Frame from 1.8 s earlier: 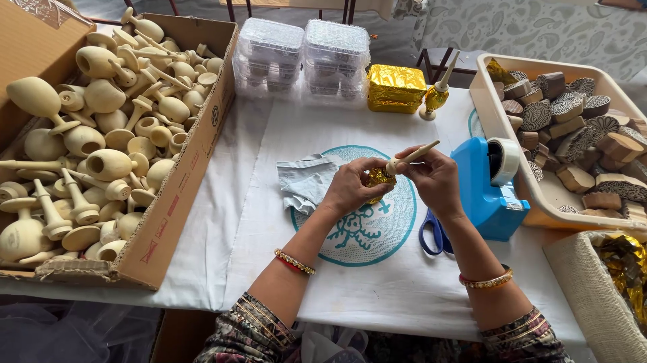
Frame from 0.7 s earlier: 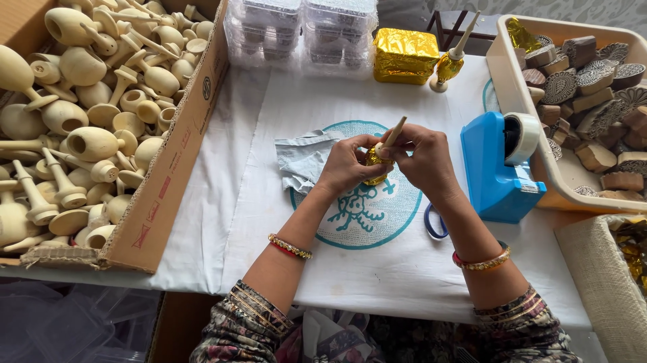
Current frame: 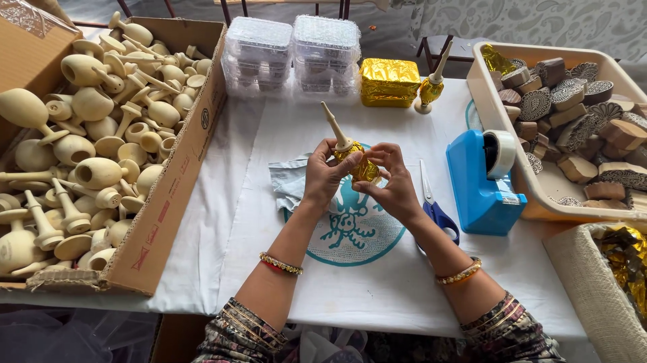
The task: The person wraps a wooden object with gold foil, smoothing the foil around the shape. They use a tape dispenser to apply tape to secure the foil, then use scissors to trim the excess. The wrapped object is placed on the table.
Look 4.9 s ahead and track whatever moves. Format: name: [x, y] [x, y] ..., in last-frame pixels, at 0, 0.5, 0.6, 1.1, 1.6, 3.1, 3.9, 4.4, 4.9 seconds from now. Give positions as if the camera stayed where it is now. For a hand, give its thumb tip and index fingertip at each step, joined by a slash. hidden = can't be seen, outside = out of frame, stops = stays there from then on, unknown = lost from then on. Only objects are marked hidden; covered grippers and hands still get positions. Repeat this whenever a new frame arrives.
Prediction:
gold foil-wrapped wooden vase body: [356, 161] [358, 168] [358, 167] [359, 171] [366, 173] [359, 176] [376, 169] [380, 165] [380, 159]
tapered wooden spire top: [336, 127] [343, 130] [340, 128] [343, 127] [345, 130] [359, 145] [403, 122] [422, 126] [433, 131]
left hand: [357, 154]/[350, 145] [363, 161]/[356, 148] [361, 158]/[354, 147] [362, 162]/[355, 150] [359, 163]/[364, 150] [377, 180]/[351, 161] [362, 185]/[374, 153] [362, 185]/[375, 164] [358, 162]/[369, 145]
right hand: [353, 186]/[371, 151] [361, 180]/[369, 161] [364, 181]/[368, 161] [376, 174]/[374, 177] [381, 167]/[376, 168] [370, 185]/[370, 162] [391, 171]/[389, 134] [402, 169]/[397, 130] [400, 167]/[401, 129]

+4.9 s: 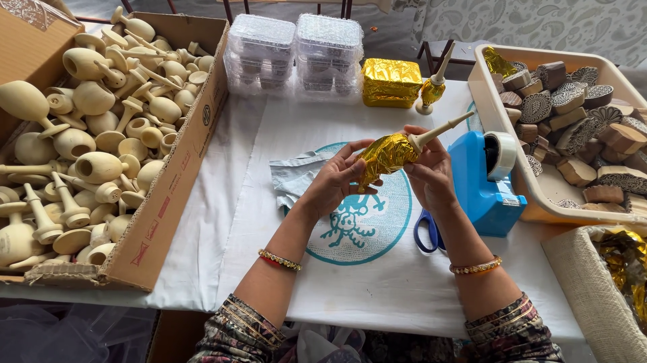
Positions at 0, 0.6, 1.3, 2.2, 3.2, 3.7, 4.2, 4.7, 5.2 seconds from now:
gold foil-wrapped wooden vase body: [385, 157] [386, 151] [386, 151] [389, 156] [370, 172] [365, 174] stops
tapered wooden spire top: [440, 130] [449, 138] [444, 141] [443, 137] [384, 144] [373, 151] [378, 154] [374, 145] [372, 150]
left hand: [363, 160]/[375, 144] [344, 143]/[363, 139] [354, 152]/[347, 132] [364, 161]/[362, 150] [352, 163]/[359, 181] [363, 197]/[367, 154] [356, 193]/[363, 151] [355, 198]/[363, 150] [361, 201]/[364, 145]
right hand: [406, 166]/[407, 128] [409, 162]/[415, 129] [408, 160]/[408, 128] [410, 161]/[404, 136] [370, 180]/[376, 158] [363, 187]/[366, 162] [380, 191]/[372, 163] [371, 199]/[368, 169] [363, 200]/[364, 173]

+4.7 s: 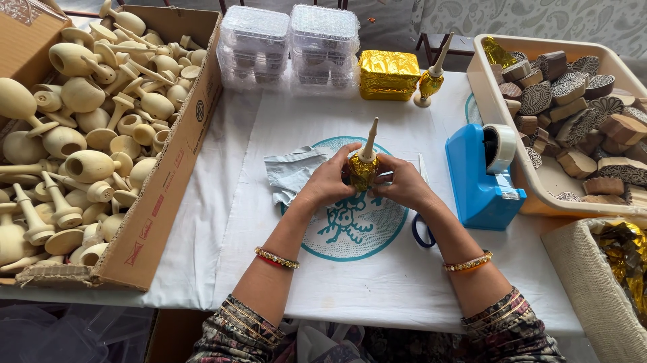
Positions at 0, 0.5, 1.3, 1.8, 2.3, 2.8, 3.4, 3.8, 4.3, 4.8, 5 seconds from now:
gold foil-wrapped wooden vase body: [363, 169] [361, 173] [361, 173] [358, 172] [360, 170] [357, 169] [356, 167] [350, 159] [355, 158] [352, 151] [347, 146]
tapered wooden spire top: [371, 139] [369, 144] [368, 146] [364, 144] [367, 141] [362, 139] [361, 137] [348, 122] [361, 122] [351, 116] [324, 114]
left hand: [353, 193]/[360, 144] [359, 196]/[361, 139] [356, 194]/[361, 137] [344, 184]/[354, 132] [367, 196]/[358, 135] [358, 191]/[356, 134] [355, 187]/[353, 131] [358, 185]/[346, 131] [351, 174]/[348, 143] [364, 172]/[351, 138] [359, 157]/[348, 138]
right hand: [370, 194]/[365, 164] [361, 195]/[362, 167] [362, 195]/[364, 160] [371, 187]/[368, 171] [372, 186]/[372, 181] [371, 189]/[375, 181] [371, 182]/[370, 179] [372, 188]/[360, 181] [372, 174]/[370, 166] [368, 176]/[359, 162] [366, 168]/[371, 145]

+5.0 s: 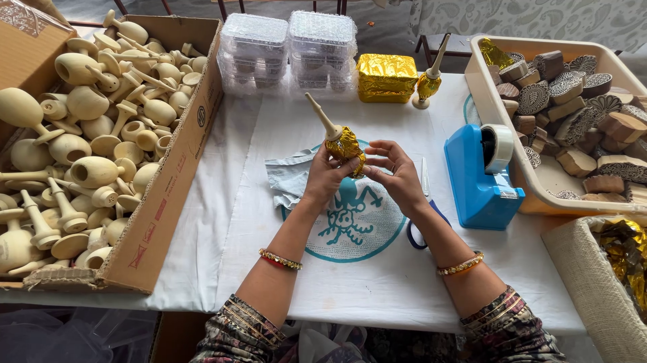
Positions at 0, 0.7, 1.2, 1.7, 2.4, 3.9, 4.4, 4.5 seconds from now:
gold foil-wrapped wooden vase body: [346, 148] [348, 146] [349, 146] [350, 146] [343, 141] [348, 149] [358, 150] [360, 150]
tapered wooden spire top: [322, 117] [313, 119] [318, 116] [323, 111] [314, 108] [325, 113] [349, 107] [355, 107]
left hand: [358, 159]/[347, 140] [357, 164]/[352, 139] [360, 162]/[346, 133] [368, 166]/[349, 134] [354, 152]/[347, 139] [359, 160]/[355, 150] [359, 177]/[358, 144] [365, 175]/[358, 142]
right hand: [365, 169]/[369, 146] [365, 168]/[370, 162] [361, 168]/[376, 151] [372, 161]/[372, 158] [345, 186]/[359, 163] [360, 176]/[362, 172] [366, 170]/[377, 163] [373, 166]/[376, 163]

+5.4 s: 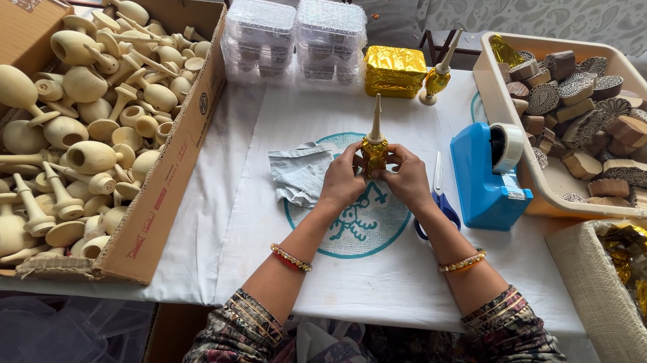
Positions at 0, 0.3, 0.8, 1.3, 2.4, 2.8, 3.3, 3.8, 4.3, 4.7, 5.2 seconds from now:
tapered wooden spire top: [376, 120] [390, 136] [391, 137] [388, 137] [381, 139] [385, 138] [383, 138] [385, 139] [385, 141] [395, 139] [434, 124]
left hand: [359, 175]/[362, 143] [361, 179]/[367, 158] [365, 179]/[368, 158] [370, 179]/[368, 161] [370, 190]/[367, 170] [372, 191]/[368, 168] [373, 192]/[367, 172] [374, 192]/[368, 169] [374, 192]/[369, 169] [374, 190]/[372, 168] [372, 162]/[381, 148]
right hand: [374, 172]/[381, 149] [376, 176]/[379, 153] [369, 177]/[379, 151] [374, 180]/[377, 153] [530, 185]/[542, 166] [513, 192]/[532, 166] [517, 185]/[548, 160] [516, 188]/[538, 169] [417, 192]/[421, 166] [376, 165]/[380, 148] [408, 147]/[406, 130]

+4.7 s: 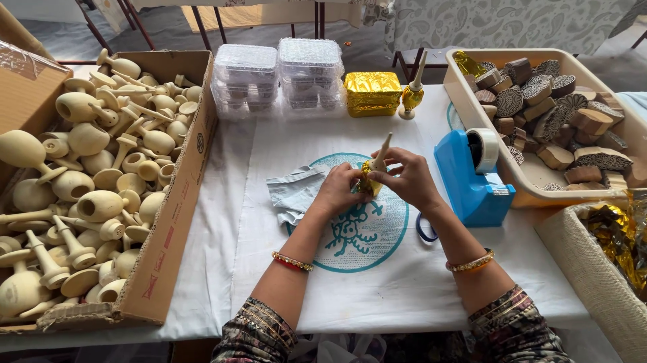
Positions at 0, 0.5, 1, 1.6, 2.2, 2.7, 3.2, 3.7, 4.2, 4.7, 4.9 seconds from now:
gold foil-wrapped wooden vase body: [371, 178] [378, 168] [386, 156] [376, 164] [363, 161] [361, 164] [364, 167] [368, 169] [366, 182] [369, 183] [353, 171]
tapered wooden spire top: [383, 151] [416, 134] [434, 129] [414, 136] [367, 121] [347, 124] [360, 132] [366, 131] [381, 150] [414, 148] [388, 169]
left hand: [370, 201]/[365, 180] [366, 174]/[371, 161] [368, 172]/[367, 152] [380, 179]/[370, 155] [368, 175]/[367, 168] [366, 178]/[365, 164] [368, 180]/[366, 163] [367, 179]/[360, 157] [375, 196]/[365, 172] [377, 198]/[374, 167] [362, 185]/[344, 140]
right hand: [369, 177]/[371, 161] [396, 157]/[392, 142] [414, 144]/[410, 131] [395, 155]/[396, 140] [368, 180]/[368, 165] [372, 172]/[371, 170] [374, 174]/[369, 176] [376, 172]/[375, 169] [377, 171]/[378, 148] [418, 145]/[417, 137] [389, 173]/[390, 165]

